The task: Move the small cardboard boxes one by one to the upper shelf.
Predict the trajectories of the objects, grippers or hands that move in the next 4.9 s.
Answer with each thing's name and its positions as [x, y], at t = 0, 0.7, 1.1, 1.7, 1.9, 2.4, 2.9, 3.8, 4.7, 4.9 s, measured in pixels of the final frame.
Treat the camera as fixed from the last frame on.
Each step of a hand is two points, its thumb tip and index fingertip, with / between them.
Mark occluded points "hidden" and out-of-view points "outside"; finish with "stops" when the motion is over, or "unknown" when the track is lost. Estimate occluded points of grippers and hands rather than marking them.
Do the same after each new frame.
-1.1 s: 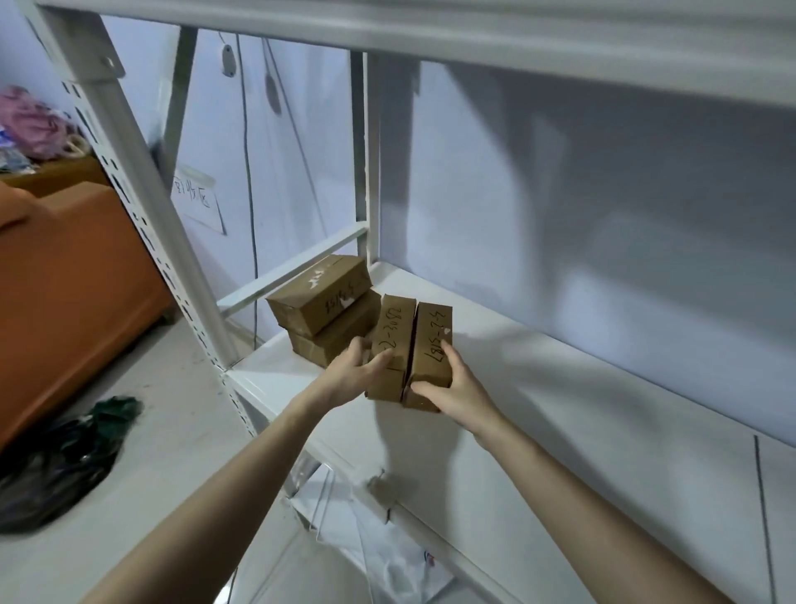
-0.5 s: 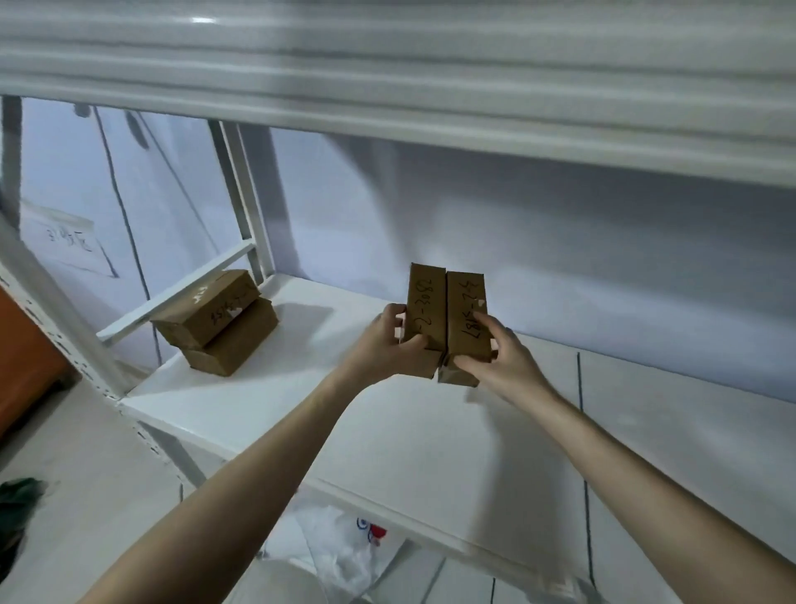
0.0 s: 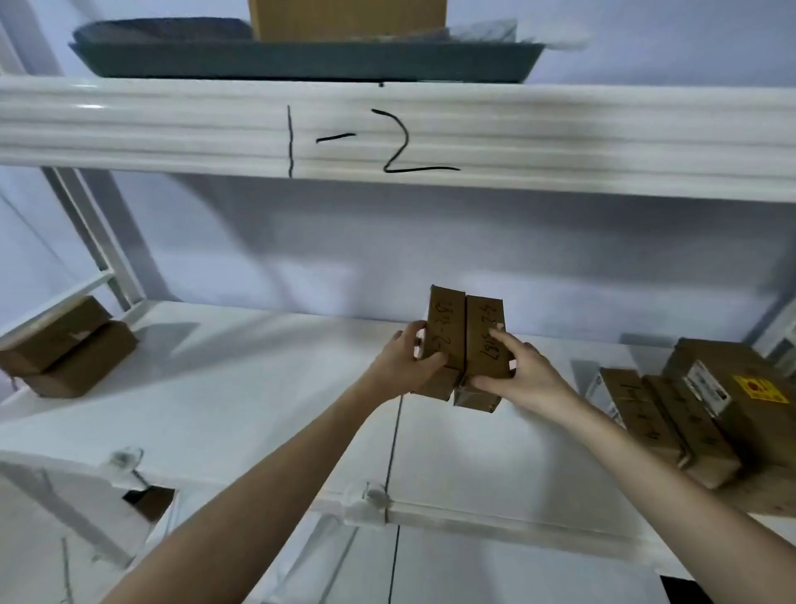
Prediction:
small cardboard box with handwritten numbers: [443, 340] [551, 405] [551, 407] [547, 400] stops
small cardboard box with handwritten numbers: [485, 349] [599, 414] [599, 417] stops
small cardboard box with torn label marks: [52, 335] [52, 335] [52, 335] [52, 335] [52, 335] [52, 335] [52, 335] [151, 291] [557, 283] [617, 312]
small brown cardboard box: [83, 362] [83, 362] [83, 362] [83, 362] [83, 362] [83, 362] [83, 362] [170, 335] [572, 349] [648, 373]
left hand: [445, 354]/[432, 326] [561, 423]/[536, 393] [568, 418]/[529, 389] [314, 331]/[286, 309] [178, 326]/[148, 307] outside outside [122, 311]/[131, 312] [546, 290]/[547, 303] [616, 308]/[624, 338]
right hand: [468, 379]/[487, 325] [601, 445]/[610, 390] [584, 434]/[598, 391] [383, 350]/[399, 297] [264, 344]/[282, 288] [61, 372]/[103, 323] [30, 351]/[100, 335] [128, 306]/[136, 296] [581, 292]/[587, 280] [660, 317]/[655, 304]

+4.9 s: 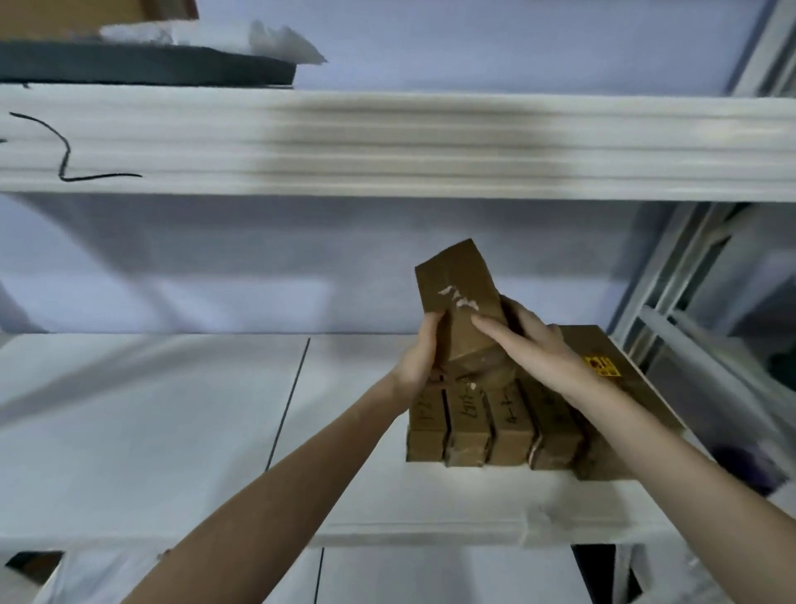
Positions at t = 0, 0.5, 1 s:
small cardboard box with torn label marks: [461, 305] [503, 362] [510, 372]
small brown cardboard box: [493, 361] [545, 356] [547, 363]
left hand: [444, 303]/[467, 330] [488, 352]/[494, 364] [480, 362]/[481, 350]
right hand: [472, 308]/[486, 295] [523, 365]/[545, 329] [520, 364]/[529, 339]

